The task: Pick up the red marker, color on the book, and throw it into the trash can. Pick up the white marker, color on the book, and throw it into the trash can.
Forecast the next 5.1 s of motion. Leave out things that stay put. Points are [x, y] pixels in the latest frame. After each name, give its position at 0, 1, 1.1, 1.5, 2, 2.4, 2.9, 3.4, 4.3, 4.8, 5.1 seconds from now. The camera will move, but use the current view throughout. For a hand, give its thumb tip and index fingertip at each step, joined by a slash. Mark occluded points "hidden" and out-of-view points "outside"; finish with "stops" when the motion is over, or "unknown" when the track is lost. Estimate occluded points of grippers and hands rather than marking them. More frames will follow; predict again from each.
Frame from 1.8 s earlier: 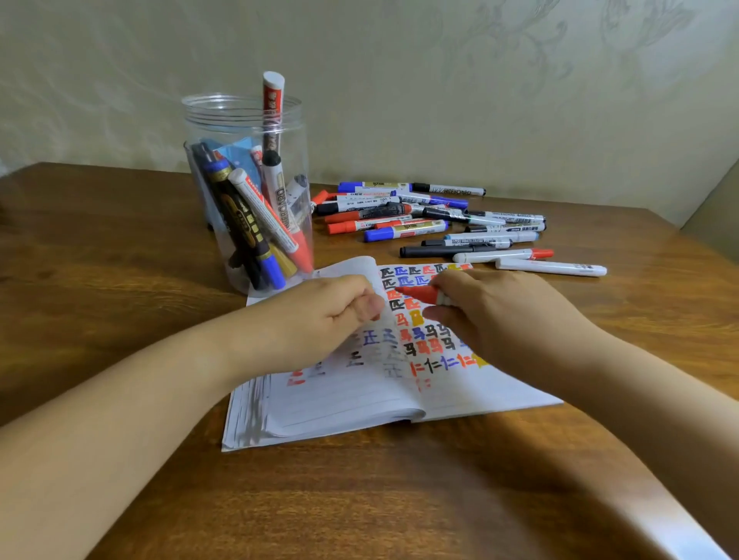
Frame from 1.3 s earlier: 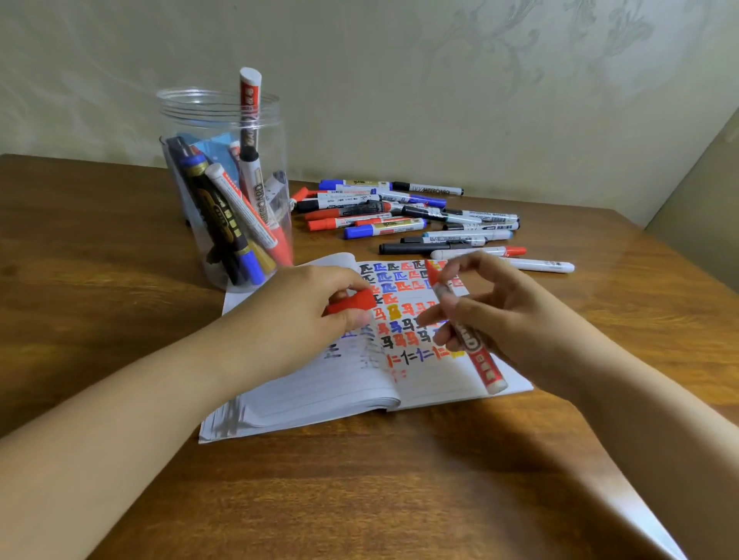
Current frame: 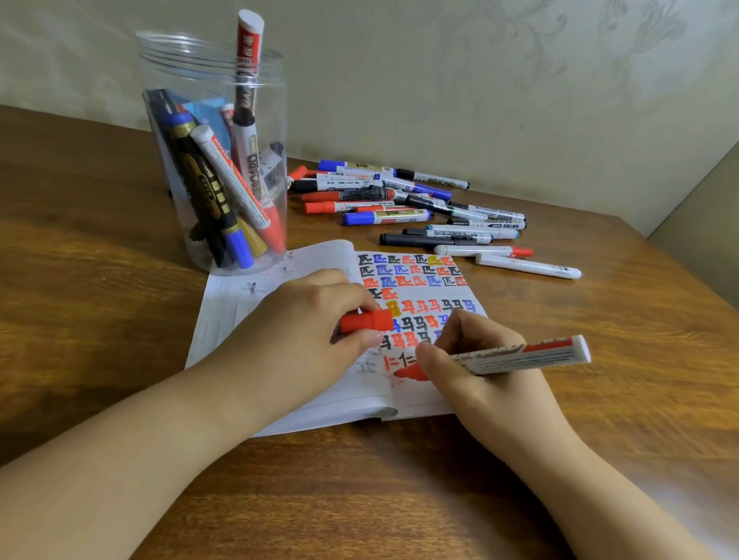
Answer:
red marker with red-and-white label: [497, 360] [513, 352] [530, 347] [499, 339] [446, 321] [450, 328] [405, 294] hidden hidden hidden hidden
red marker cap: [367, 321] [363, 317] [369, 317] [392, 336] [376, 319] [378, 327] [320, 290] hidden hidden hidden hidden
left hand: [390, 329]/[389, 299] [383, 330]/[387, 306] [387, 331]/[393, 304] [404, 358]/[424, 328] [397, 334]/[396, 315] [390, 346]/[388, 329] [339, 299]/[347, 269] unknown
right hand: [407, 343]/[440, 370] [431, 318]/[460, 360] [452, 309]/[474, 342] [433, 335]/[455, 341] [497, 292]/[472, 317] [495, 297]/[476, 330] [505, 273]/[451, 284] unknown

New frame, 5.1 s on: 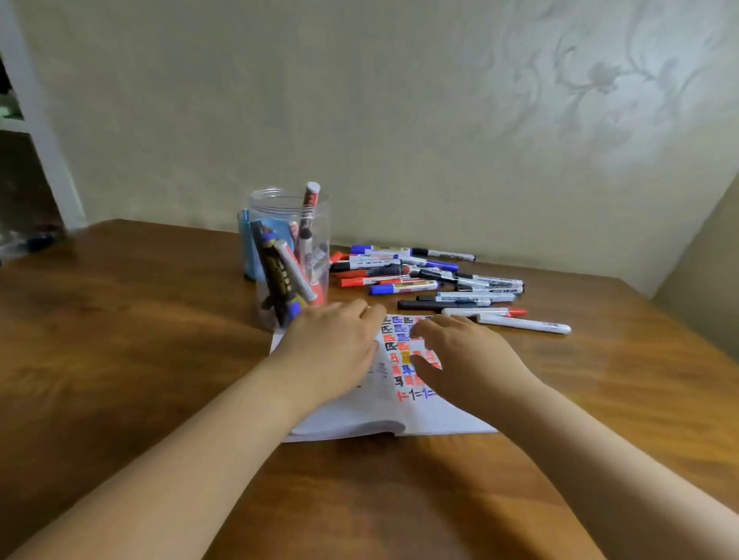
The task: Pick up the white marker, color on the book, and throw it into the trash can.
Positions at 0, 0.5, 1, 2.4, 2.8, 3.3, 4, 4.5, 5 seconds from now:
white marker: [523, 323] [523, 323] [494, 318] [427, 361] [421, 365] [456, 359] [487, 372] [476, 385] [479, 383]
white marker cap: [490, 319] [490, 319] [482, 317] [409, 360] [406, 362] [393, 346] [390, 351] [393, 356] [392, 358]
left hand: [373, 340]/[372, 322] [396, 334]/[389, 328] [392, 353]/[393, 334] [419, 355]/[420, 356] [415, 359]/[413, 362] [409, 343]/[408, 339] [403, 348]/[404, 333] [404, 354]/[403, 344] [404, 357]/[403, 344]
right hand: [404, 345]/[399, 322] [529, 329]/[517, 318] [497, 318]/[497, 311] [414, 361]/[415, 361] [416, 383]/[415, 365] [436, 344]/[434, 323] [431, 348]/[434, 373] [415, 384]/[439, 397] [418, 386]/[443, 399]

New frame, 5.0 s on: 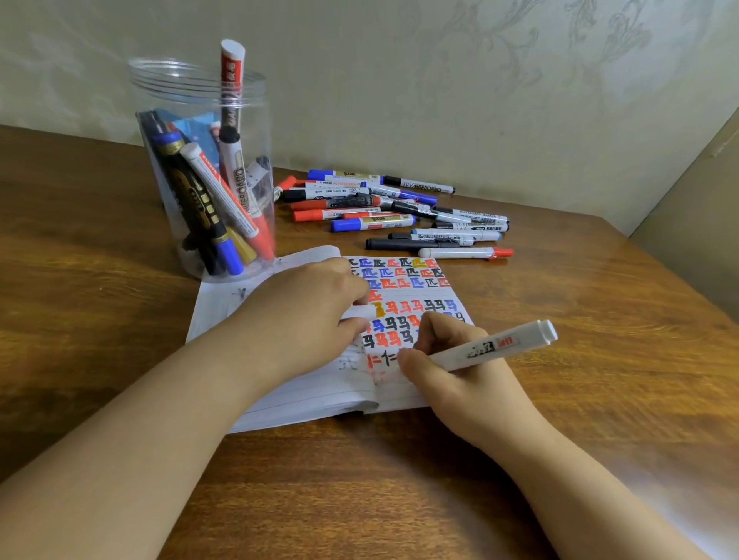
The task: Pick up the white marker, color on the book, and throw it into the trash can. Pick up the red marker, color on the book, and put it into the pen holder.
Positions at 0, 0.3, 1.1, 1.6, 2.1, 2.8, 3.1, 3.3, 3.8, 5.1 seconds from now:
white marker: [479, 350] [483, 347] [530, 328] [484, 311] [498, 325] hidden hidden hidden hidden hidden
white retractable marker with red button: [465, 253] [465, 253] [465, 253] [465, 253] [465, 253] [465, 253] hidden hidden hidden [451, 251]
white marker cap: [360, 312] [360, 311] [382, 313] [400, 315] [413, 332] outside hidden hidden hidden hidden
left hand: [376, 311]/[374, 294] [377, 311]/[377, 293] [401, 323]/[407, 315] [416, 325]/[421, 323] [432, 337]/[429, 334] outside unknown
right hand: [395, 350]/[428, 368] [404, 344]/[433, 363] [455, 304]/[476, 321] [474, 279]/[440, 310] [474, 296]/[488, 324] [39, 387]/[3, 394] unknown

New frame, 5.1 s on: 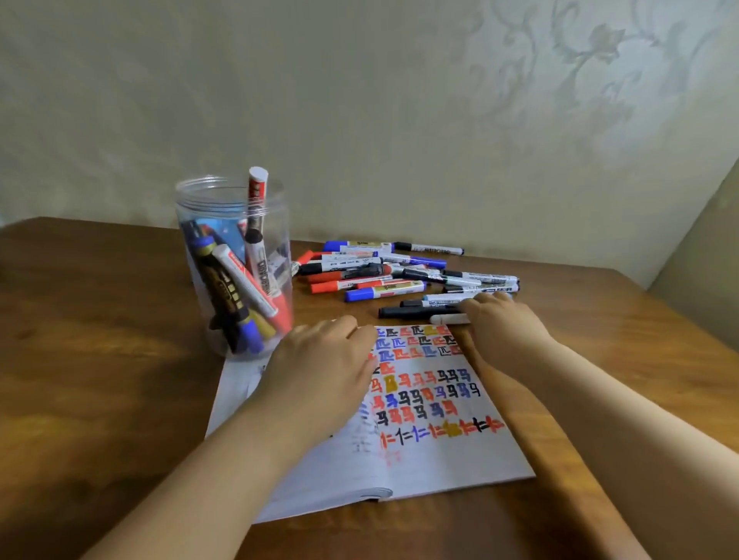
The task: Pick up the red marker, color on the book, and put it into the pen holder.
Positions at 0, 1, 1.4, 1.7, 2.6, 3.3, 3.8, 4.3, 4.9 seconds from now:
white retractable marker with red button: [460, 319] [414, 348] [408, 354] [401, 346] [391, 349] [387, 367] [382, 367] [387, 368] [438, 369]
left hand: [373, 355]/[362, 355] [363, 362]/[364, 352] [368, 364]/[369, 352] [359, 369]/[376, 340] [388, 352]/[390, 337] [394, 370]/[406, 358] [397, 386]/[407, 373] [402, 385]/[410, 365] [400, 362]/[393, 339]
right hand: [465, 320]/[457, 307] [439, 348]/[440, 320] [454, 343]/[432, 340] [475, 335]/[414, 327] [456, 342]/[402, 330] [439, 423]/[407, 366] [413, 421]/[426, 404] [420, 427]/[413, 377] [420, 358]/[394, 328]

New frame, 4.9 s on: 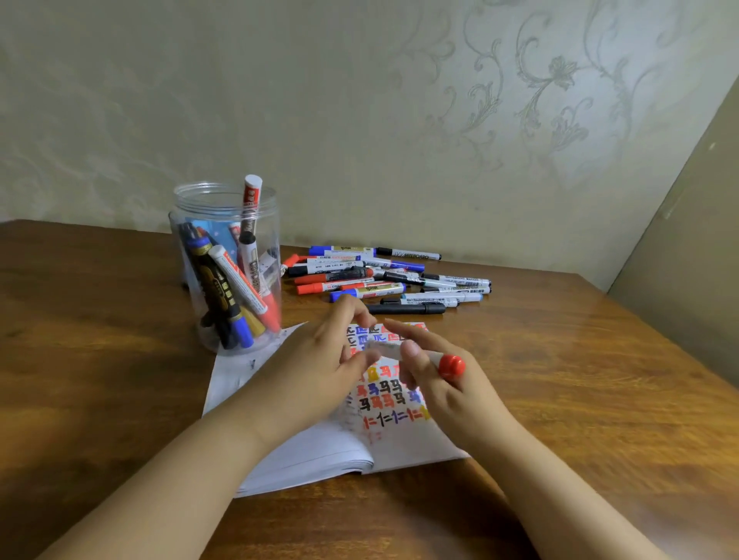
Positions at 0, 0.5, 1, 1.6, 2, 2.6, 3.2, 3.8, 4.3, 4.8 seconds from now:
white retractable marker with red button: [413, 354] [449, 398] [456, 414] [449, 416] [454, 412] [449, 384] [386, 366] [376, 363] [377, 288] [284, 143]
left hand: [381, 350]/[374, 329] [357, 387]/[355, 365] [353, 408]/[350, 393] [356, 397]/[351, 387] [354, 399]/[352, 386] [352, 377]/[352, 364] [380, 392]/[393, 364] [358, 362]/[386, 352] [300, 294]/[313, 297] [250, 292]/[249, 276]
right hand: [398, 343]/[375, 320] [401, 387]/[388, 394] [373, 408]/[400, 420] [367, 420]/[397, 434] [376, 415]/[403, 430] [370, 377]/[393, 375] [400, 371]/[394, 352] [378, 373]/[377, 357] [358, 314]/[358, 323] [276, 148]/[280, 167]

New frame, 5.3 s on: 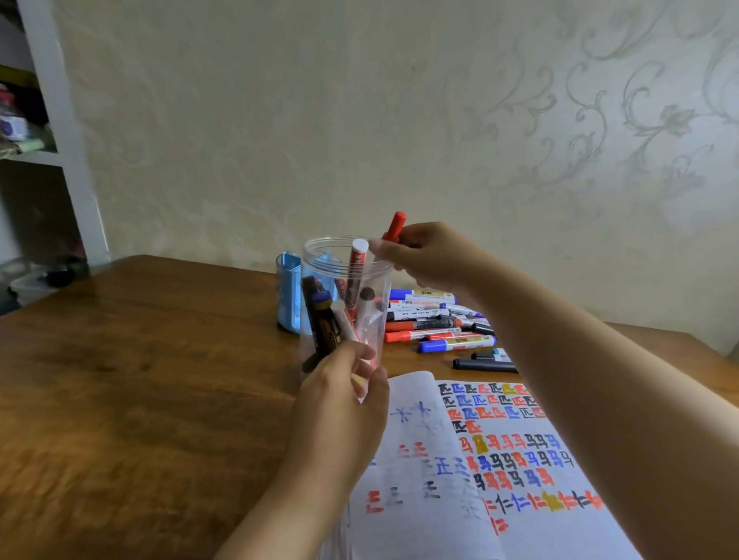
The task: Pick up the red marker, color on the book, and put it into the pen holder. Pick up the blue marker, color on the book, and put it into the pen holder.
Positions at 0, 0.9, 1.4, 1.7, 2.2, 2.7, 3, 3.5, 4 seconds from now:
white retractable marker with red button: [385, 248] [363, 275] stops
blue marker with white barrel: [457, 343] [447, 350] [468, 423] [481, 465] [479, 478] [466, 465] [464, 469] [530, 461] [602, 504]
blue marker cap: [432, 346] [432, 349] [445, 426] [466, 466] [462, 475] [456, 466] [455, 469] [442, 437] [466, 471]
left hand: [379, 358]/[378, 340] [415, 384]/[418, 364] [462, 417]/[455, 374] [476, 459]/[480, 450] [485, 473]/[485, 488] [476, 460]/[462, 468] [474, 461]/[467, 481] [458, 428]/[455, 440] [486, 478]/[493, 461]
right hand: [366, 239]/[372, 249] [445, 348]/[437, 335] [465, 430]/[457, 417] [478, 480]/[472, 465] [476, 495]/[476, 488] [467, 487]/[467, 480] [467, 486]/[467, 481] [505, 458]/[501, 393] [562, 482]/[536, 473]

